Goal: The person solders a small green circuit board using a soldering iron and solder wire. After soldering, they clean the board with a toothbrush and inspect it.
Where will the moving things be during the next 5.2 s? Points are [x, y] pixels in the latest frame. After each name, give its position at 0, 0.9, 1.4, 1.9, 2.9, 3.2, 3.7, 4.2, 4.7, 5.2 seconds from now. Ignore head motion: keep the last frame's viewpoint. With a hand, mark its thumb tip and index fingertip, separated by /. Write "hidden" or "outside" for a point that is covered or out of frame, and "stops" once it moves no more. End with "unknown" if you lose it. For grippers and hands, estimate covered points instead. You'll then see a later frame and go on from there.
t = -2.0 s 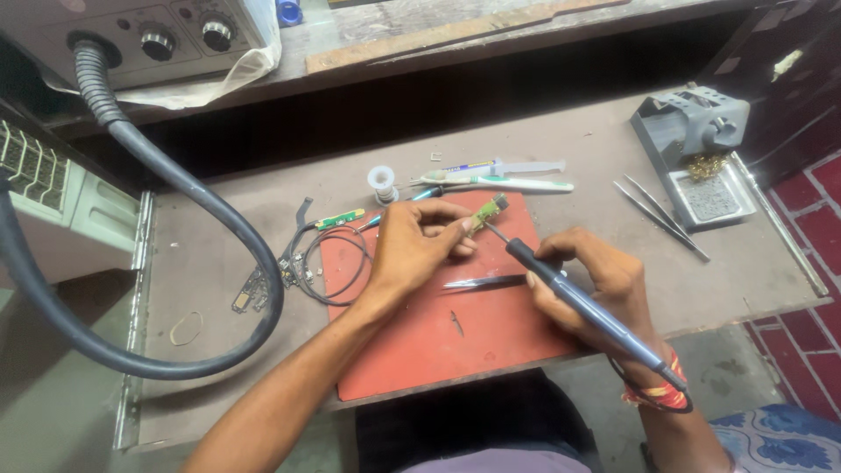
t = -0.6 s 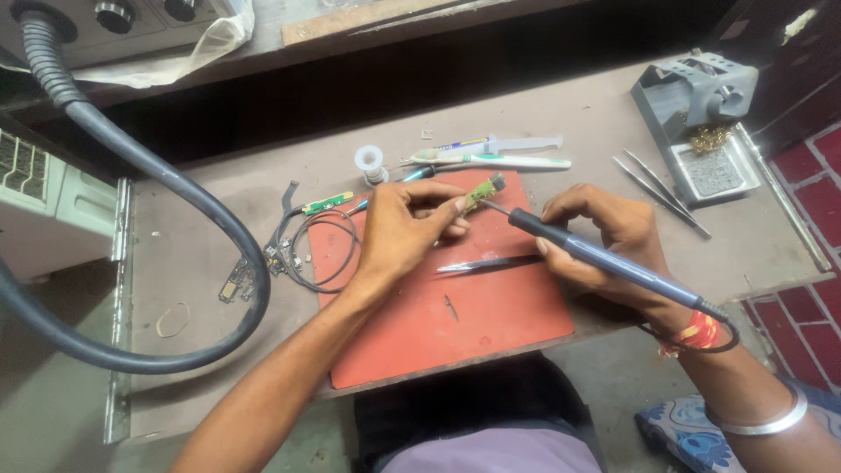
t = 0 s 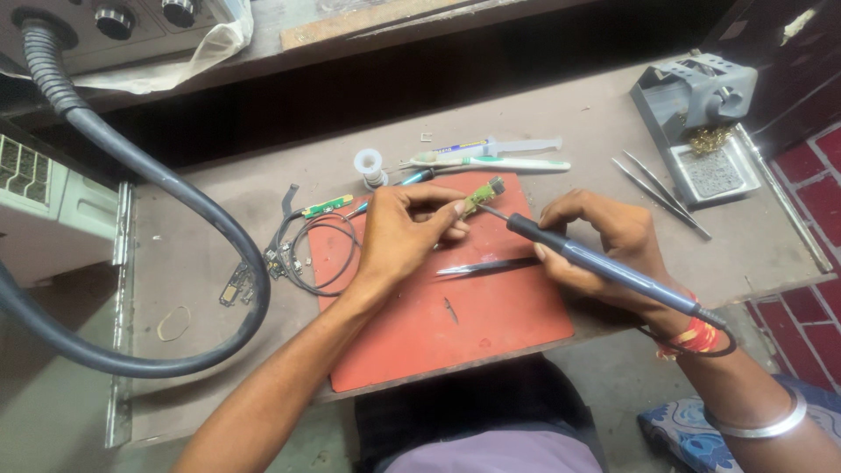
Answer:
small green circuit board: [484, 193] [484, 195] [485, 196] [484, 196] [483, 196] [483, 196] [482, 195] [483, 194] [483, 195] [470, 183]
left hand: [460, 203]/[468, 198] [460, 206]/[468, 201] [458, 208]/[468, 200] [456, 208]/[466, 200] [457, 207]/[467, 199] [458, 208]/[467, 198] [460, 206]/[466, 198] [460, 205]/[466, 197] [457, 206]/[467, 197] [450, 193]/[463, 180]
right hand: [544, 244]/[549, 226] [546, 246]/[549, 227] [545, 246]/[549, 230] [544, 248]/[547, 230] [541, 249]/[546, 229] [541, 247]/[545, 228] [550, 242]/[554, 225] [548, 248]/[551, 230] [543, 246]/[548, 227] [566, 241]/[571, 221]

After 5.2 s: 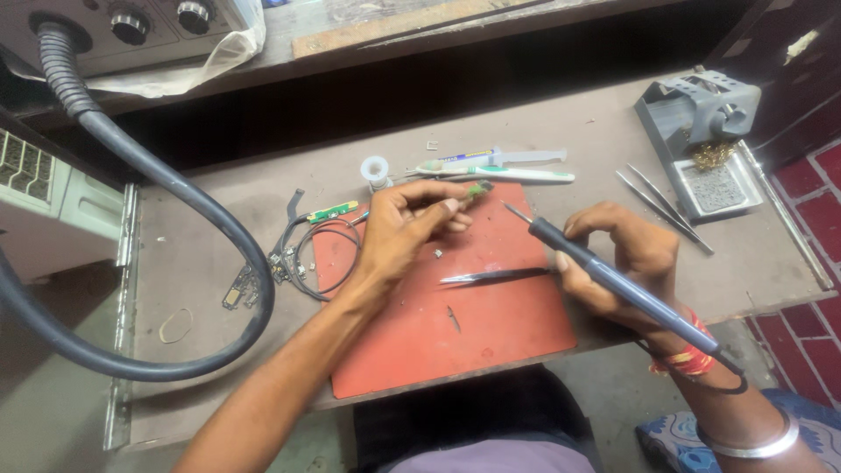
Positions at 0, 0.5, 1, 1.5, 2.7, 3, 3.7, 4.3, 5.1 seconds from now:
small green circuit board: [476, 192] [482, 200] [491, 203] stops

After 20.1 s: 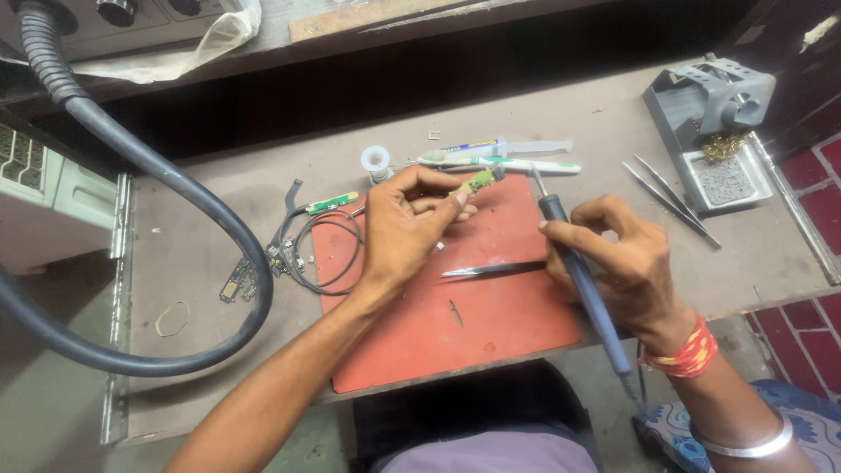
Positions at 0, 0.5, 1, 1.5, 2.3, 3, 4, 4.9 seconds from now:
blue soldering iron: [583, 282] [580, 269] [596, 261] [598, 261] [604, 272] stops
right hand: [554, 246]/[551, 222] [583, 239]/[567, 220] [610, 233]/[588, 211] [614, 224]/[584, 209] [584, 201]/[581, 187] [544, 185]/[535, 163] [550, 195]/[525, 175] [535, 186]/[522, 164]

